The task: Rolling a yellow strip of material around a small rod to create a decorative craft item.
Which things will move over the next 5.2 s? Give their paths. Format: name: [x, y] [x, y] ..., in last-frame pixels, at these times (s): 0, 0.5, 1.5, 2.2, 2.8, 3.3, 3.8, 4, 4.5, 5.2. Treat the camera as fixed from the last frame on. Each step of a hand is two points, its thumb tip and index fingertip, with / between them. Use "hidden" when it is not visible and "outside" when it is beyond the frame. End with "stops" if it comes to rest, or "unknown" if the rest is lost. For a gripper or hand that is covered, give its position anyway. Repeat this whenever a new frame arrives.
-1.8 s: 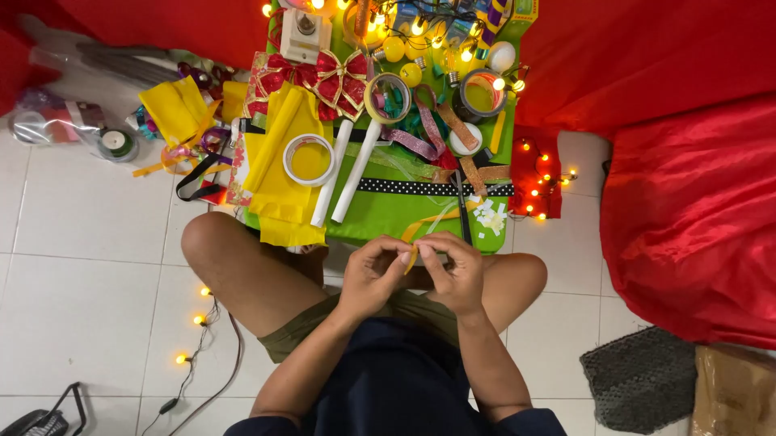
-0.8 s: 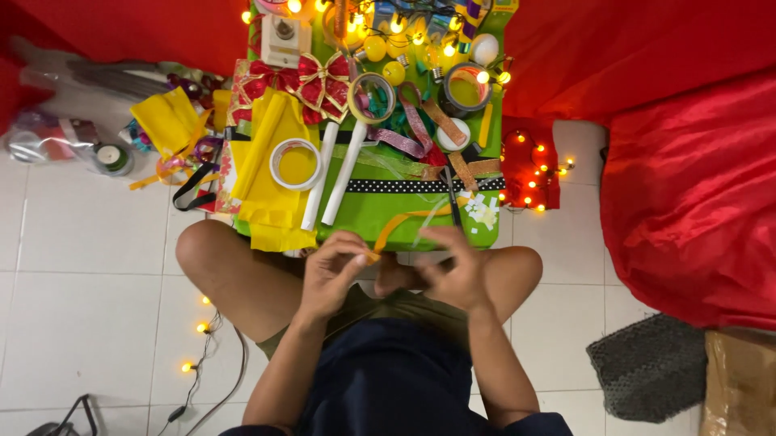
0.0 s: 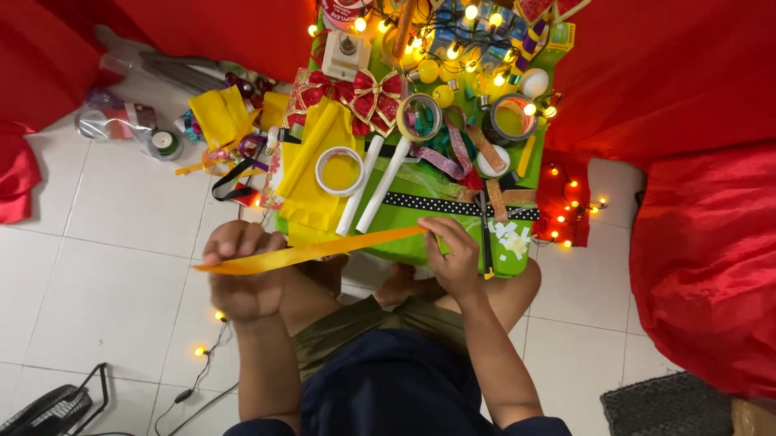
orange-yellow satin ribbon: [318, 251] [300, 257] [430, 236] [403, 249] [414, 259] [439, 254] [438, 302] [433, 284] [424, 282] [420, 270]
yellow wrapped tube: [307, 150] [307, 150] [307, 150] [316, 125] [310, 198] [454, 285] [426, 282] [411, 281] [386, 285] [393, 285]
left hand: [214, 272]/[212, 264] [181, 283]/[171, 278] [419, 272]/[419, 262] [320, 137]/[306, 124] [300, 209]/[290, 190] [408, 295]/[411, 274] [425, 285]/[421, 231] [416, 284]/[420, 234] [401, 270]/[414, 247] [407, 273]/[409, 245]
right hand: [428, 231]/[419, 221] [439, 235]/[430, 226] [415, 273]/[415, 268] [453, 259]/[450, 254] [448, 253]/[440, 245] [474, 263]/[472, 261] [433, 277]/[430, 270] [442, 271]/[439, 266] [436, 263]/[429, 259] [421, 257]/[419, 271]

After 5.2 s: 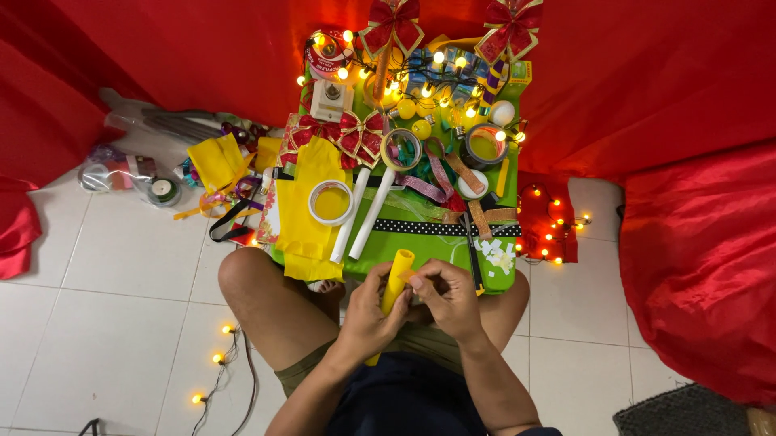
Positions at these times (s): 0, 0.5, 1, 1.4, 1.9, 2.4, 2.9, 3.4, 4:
yellow wrapped tube: [389, 303] [390, 296] [391, 295] [390, 295] [391, 296] [387, 300] [375, 307] [370, 307] [370, 312]
left hand: [402, 290]/[401, 264] [401, 292]/[397, 265] [407, 293]/[397, 266] [408, 292]/[398, 266] [407, 291]/[399, 265] [409, 296]/[399, 269] [390, 284]/[393, 272] [401, 291]/[388, 279] [397, 288]/[385, 280]

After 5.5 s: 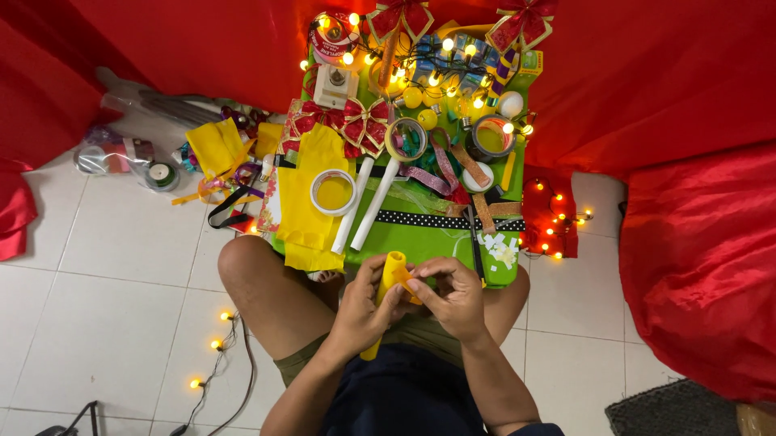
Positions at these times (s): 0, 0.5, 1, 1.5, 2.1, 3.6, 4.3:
yellow wrapped tube: [383, 303] [376, 309] [376, 309] [376, 310] [376, 310] [388, 279] [390, 280]
left hand: [398, 284]/[396, 253] [392, 282]/[400, 257] [391, 280]/[404, 268] [388, 277]/[404, 270] [387, 276]/[403, 270] [388, 273]/[403, 263] [394, 275]/[406, 264]
right hand: [409, 282]/[421, 276] [408, 280]/[417, 267] [407, 279]/[414, 268] [407, 281]/[414, 268] [407, 281]/[414, 269] [389, 309]/[391, 273] [388, 300]/[397, 264]

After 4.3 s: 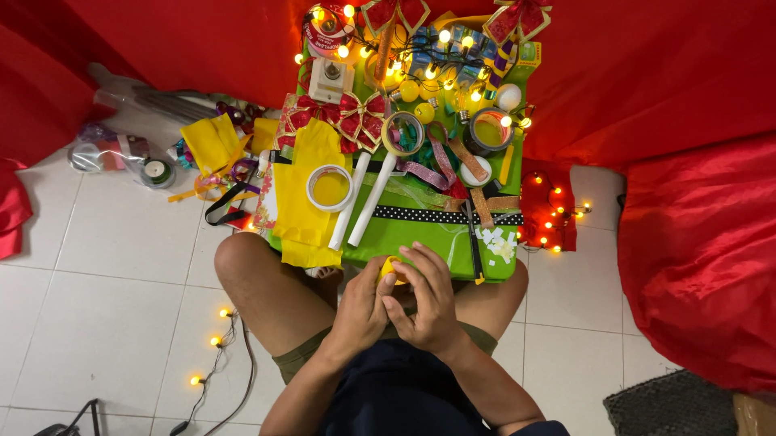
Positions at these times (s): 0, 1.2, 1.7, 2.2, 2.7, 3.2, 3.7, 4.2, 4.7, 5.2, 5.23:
orange-yellow satin ribbon: [398, 277] [398, 266] [403, 262] [399, 261] [389, 256] [392, 253] [395, 258] [405, 260] stops
yellow wrapped tube: [387, 276] [363, 302] [366, 290] [368, 288] [358, 282] [362, 269] [365, 267] [374, 283] stops
left hand: [391, 271]/[403, 260] [377, 270]/[376, 254] [373, 261]/[373, 245] [376, 266]/[378, 250] [372, 268]/[372, 244] [361, 251]/[372, 238] [363, 246]/[376, 236] [372, 264]/[382, 250] [375, 263]/[383, 248] [382, 273]/[385, 254] [381, 273]/[384, 255]
right hand: [385, 297]/[394, 260] [414, 272]/[415, 282] [422, 270]/[422, 280] [419, 267]/[419, 277] [411, 262]/[412, 272] [412, 259]/[413, 270] [414, 268]/[416, 282] [427, 263]/[426, 274] stops

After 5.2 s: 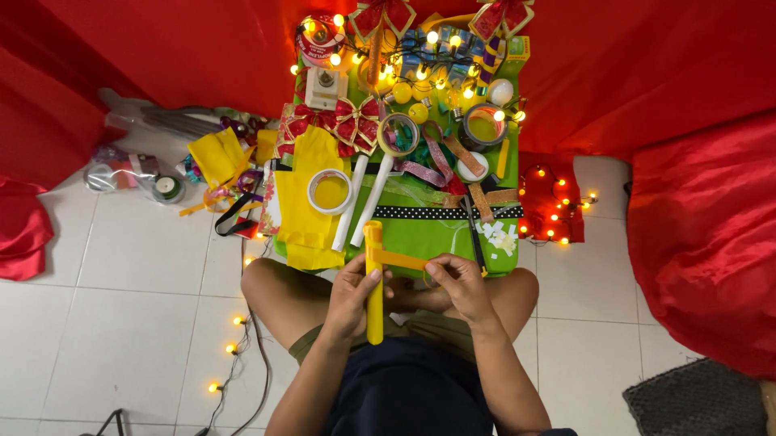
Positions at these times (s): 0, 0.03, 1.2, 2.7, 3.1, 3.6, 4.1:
yellow wrapped tube: [375, 282] [374, 282] [363, 269] [379, 273] stops
left hand: [381, 271]/[384, 253] [381, 271]/[383, 253] [377, 265]/[362, 242] [387, 269]/[382, 246] [383, 266]/[379, 244] [387, 267]/[378, 247] [391, 275]/[383, 253]
right hand: [426, 264]/[422, 271] [426, 264]/[422, 270] [429, 285]/[429, 297] [428, 271]/[423, 276] stops

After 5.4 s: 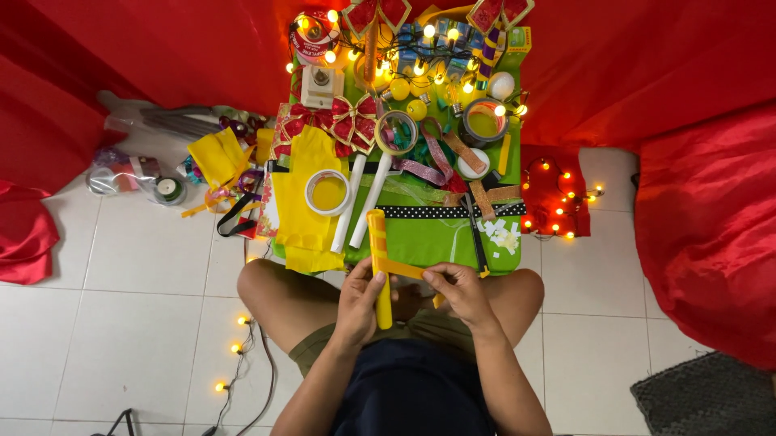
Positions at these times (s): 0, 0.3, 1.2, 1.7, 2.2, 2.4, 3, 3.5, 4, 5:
yellow wrapped tube: [381, 269] [375, 266] [380, 265] [383, 264] [379, 263] [381, 259] [379, 260] [381, 258] stops
left hand: [385, 272]/[386, 253] [382, 268]/[378, 249] [381, 266]/[387, 251] [382, 267]/[387, 250] [390, 274]/[383, 252] [381, 266]/[384, 250] [378, 267]/[386, 250] stops

